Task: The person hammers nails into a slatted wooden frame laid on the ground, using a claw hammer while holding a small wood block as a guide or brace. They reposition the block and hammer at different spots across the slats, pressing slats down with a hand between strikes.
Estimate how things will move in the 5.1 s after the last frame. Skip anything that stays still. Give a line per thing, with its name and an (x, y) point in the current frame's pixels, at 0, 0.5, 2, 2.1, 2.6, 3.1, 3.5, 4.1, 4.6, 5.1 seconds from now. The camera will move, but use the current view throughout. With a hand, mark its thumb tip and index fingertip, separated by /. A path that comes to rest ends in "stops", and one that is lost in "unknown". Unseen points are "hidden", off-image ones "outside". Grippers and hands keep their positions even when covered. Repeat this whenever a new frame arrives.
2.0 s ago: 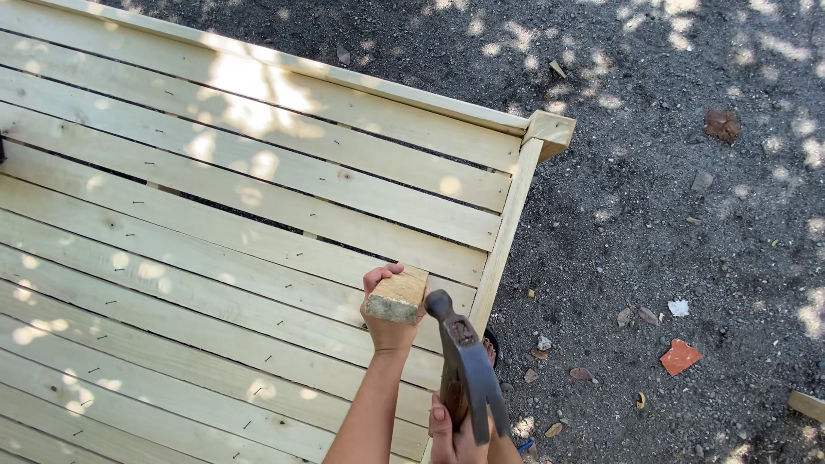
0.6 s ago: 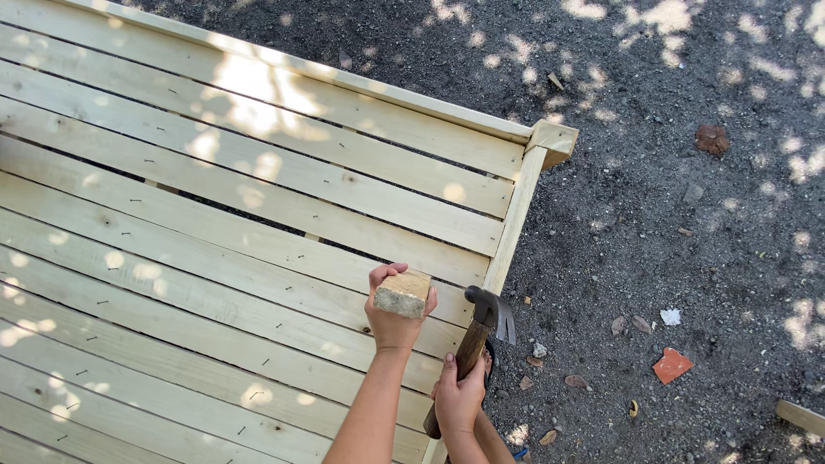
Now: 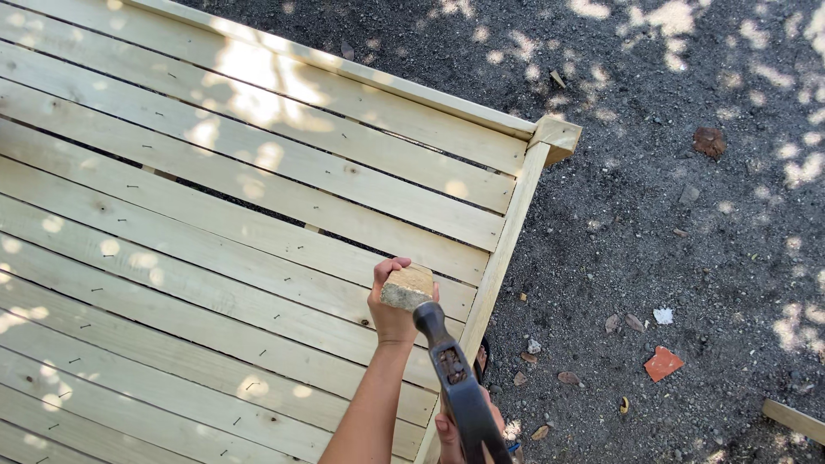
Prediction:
claw hammer with brown wooden handle: (459, 393) (448, 384) (502, 326) (502, 326) (515, 357) (484, 325) (511, 331) (488, 301) (510, 313) (496, 303)
small flat wood block: (407, 287) (411, 286) (408, 280) (409, 280) (402, 282) (400, 281) (406, 278) (402, 270) (404, 268) (359, 289)
left hand: (440, 282)/(402, 266) (436, 281)/(404, 267) (449, 277)/(410, 260) (449, 277)/(410, 260) (440, 280)/(401, 263) (441, 281)/(401, 263) (450, 280)/(413, 260) (455, 273)/(415, 253) (460, 268)/(420, 249) (436, 275)/(393, 258)
right hand: (446, 407)/(456, 383) (431, 401)/(444, 380) (475, 343)/(484, 329) (475, 342)/(484, 328) (492, 364)/(496, 359) (461, 330)/(475, 332) (476, 326)/(488, 326) (466, 306)/(481, 312) (487, 312)/(493, 312) (478, 306)/(482, 319)

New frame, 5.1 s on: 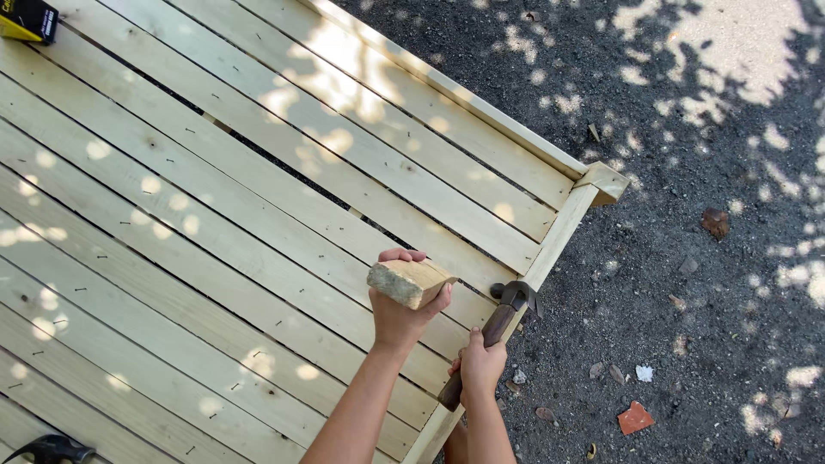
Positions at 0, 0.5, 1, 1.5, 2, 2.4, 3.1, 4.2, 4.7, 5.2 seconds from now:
claw hammer with brown wooden handle: (494, 327) (490, 346) (517, 330) (531, 318) (510, 327) (516, 318) (549, 279) (531, 302) (549, 305) (547, 301)
small flat wood block: (410, 281) (475, 203) (427, 195) (400, 224) stops
left hand: (453, 286)/(414, 261) (481, 222)/(441, 197) (387, 256)/(354, 212) (490, 241)/(502, 207) (470, 247)/(481, 223) (467, 246)/(480, 218) (492, 223)/(499, 188) (473, 241)/(485, 204) (493, 241)/(506, 205) (487, 239)/(502, 204)
right hand: (476, 327)/(477, 340) (472, 353)/(472, 363) (493, 340)/(494, 347) (507, 328)/(512, 326) (484, 331)/(490, 332) (487, 325)/(492, 323) (523, 282)/(526, 285) (504, 306)/(506, 305) (524, 307)/(527, 308) (520, 305)/(523, 306)

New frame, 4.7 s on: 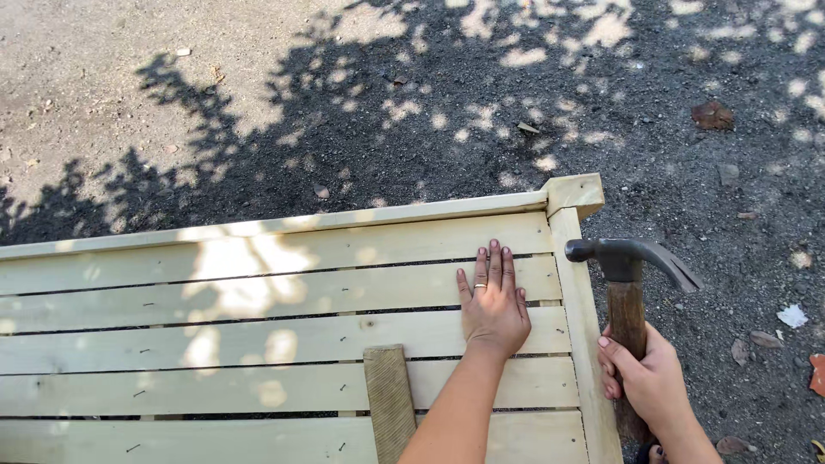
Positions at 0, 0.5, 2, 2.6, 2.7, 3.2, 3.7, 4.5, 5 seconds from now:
claw hammer with brown wooden handle: (625, 320) (620, 321) (617, 315) (584, 321) (590, 319) (610, 330) (624, 373) (590, 383) (607, 392)
left hand: (518, 291)/(503, 248) (511, 293)/(498, 251) (526, 293)/(514, 250) (531, 289)/(525, 247) (531, 287)/(524, 245) (529, 272)/(522, 232) (513, 289)/(483, 249) (494, 294)/(479, 255) (494, 293)/(479, 254)
right hand: (603, 340)/(606, 338) (597, 344)/(600, 341) (585, 350)/(596, 350) (564, 328)/(576, 347) (574, 331)/(582, 345) (600, 339)/(594, 358) (617, 383)/(598, 390) (579, 398)/(571, 404) (592, 408)/(585, 417)

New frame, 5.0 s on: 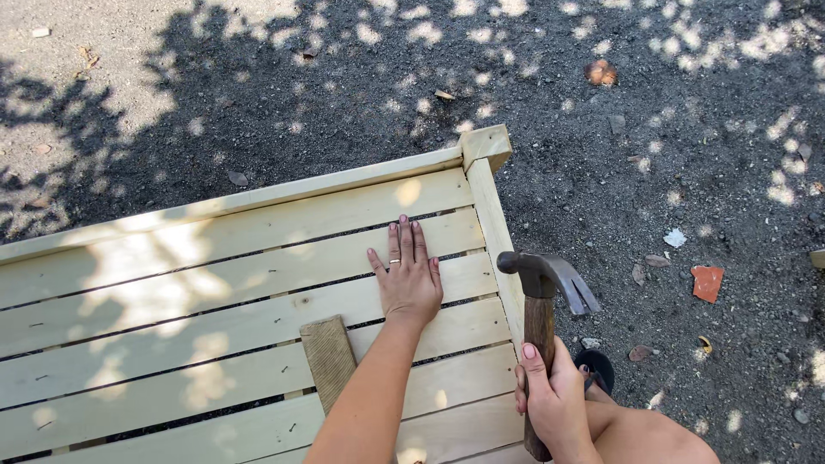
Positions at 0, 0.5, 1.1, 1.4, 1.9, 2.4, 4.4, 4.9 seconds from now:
claw hammer with brown wooden handle: (539, 327) (515, 329) (510, 331) (547, 352) (517, 321) (523, 311) hidden (501, 182)
left hand: (432, 258)/(413, 223) (435, 258)/(418, 222) (445, 254)/(427, 218) (452, 253)/(433, 218) (456, 249)/(437, 214) (454, 247)/(435, 212) (468, 426)/(459, 424) (400, 301)/(382, 299)
right hand: (528, 344)/(523, 353) (504, 350)/(514, 354) (505, 339)/(524, 334) (517, 353)/(525, 345) (508, 332)/(518, 344) (512, 320)/(511, 337) unknown

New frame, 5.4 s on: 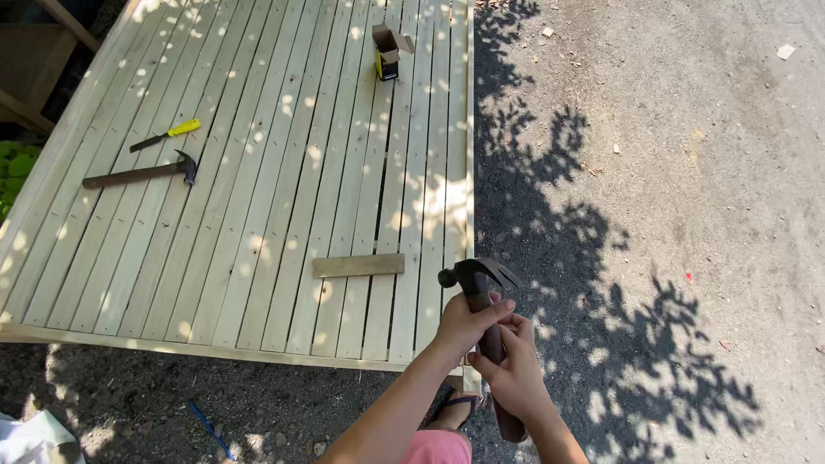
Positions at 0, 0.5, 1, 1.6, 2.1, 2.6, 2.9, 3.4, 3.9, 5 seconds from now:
claw hammer with brown wooden handle: (487, 329) (524, 309) (537, 227) (468, 207) (398, 206) stops
left hand: (508, 306)/(499, 305) (543, 297)/(523, 289) (417, 329)/(411, 327) (437, 314)/(429, 318) (446, 293)/(422, 296) (453, 284)/(423, 295) (440, 288)/(419, 297) (436, 289)/(418, 287) (435, 285)/(418, 288) (439, 284)/(409, 300)
right hand: (473, 357)/(482, 335) (514, 347)/(512, 342) (524, 252)/(528, 254) (486, 234)/(479, 228) (421, 212)/(399, 204) (457, 258)/(428, 242) (452, 258)/(425, 245) (441, 250)/(423, 242) (439, 250)/(420, 242) (424, 251)/(396, 265)

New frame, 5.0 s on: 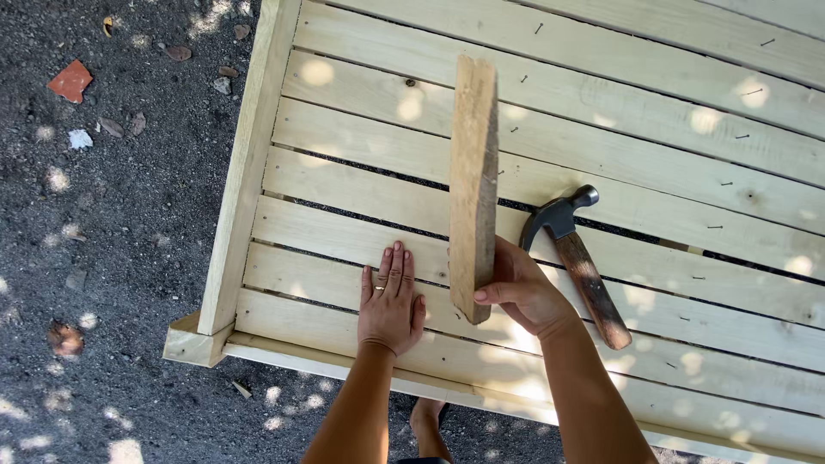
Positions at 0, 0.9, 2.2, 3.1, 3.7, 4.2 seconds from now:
claw hammer with brown wooden handle: (576, 260) (576, 260) (544, 386) (523, 381) (560, 410) (478, 370)
small flat wood block: (473, 189) (476, 323) (441, 293) (434, 287) (446, 293) (408, 290)
left hand: (421, 294)/(406, 246) (455, 315)/(459, 293) (413, 267)/(418, 254) (406, 276)/(414, 255) (412, 271)/(419, 257) (395, 281)/(406, 255)
right hand: (471, 292)/(459, 236) (482, 357)/(505, 329) (553, 412)/(550, 424) (515, 408)/(494, 394) (540, 440)/(531, 399) (461, 380)/(471, 383)

